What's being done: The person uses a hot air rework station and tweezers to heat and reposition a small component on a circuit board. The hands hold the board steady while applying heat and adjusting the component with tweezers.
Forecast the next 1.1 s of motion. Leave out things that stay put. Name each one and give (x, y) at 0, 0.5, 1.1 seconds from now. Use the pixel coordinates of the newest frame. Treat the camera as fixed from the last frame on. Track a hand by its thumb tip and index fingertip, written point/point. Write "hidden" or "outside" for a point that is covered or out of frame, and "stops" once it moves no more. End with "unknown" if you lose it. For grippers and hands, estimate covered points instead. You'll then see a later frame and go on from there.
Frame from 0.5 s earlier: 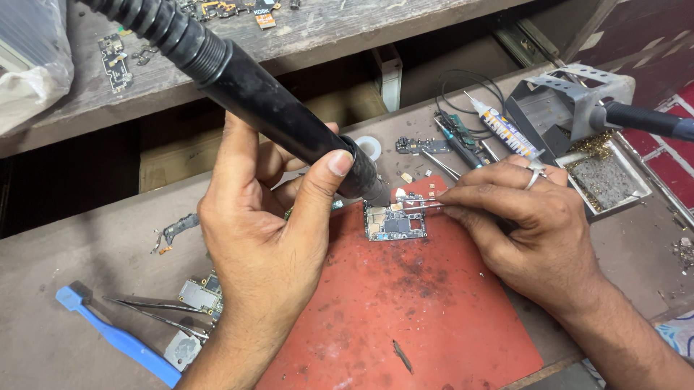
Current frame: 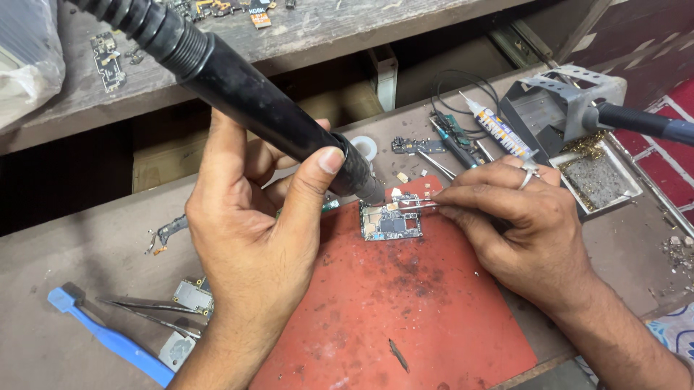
left hand: (329, 153)/(261, 74) (335, 151)/(250, 61) (333, 156)/(255, 71)

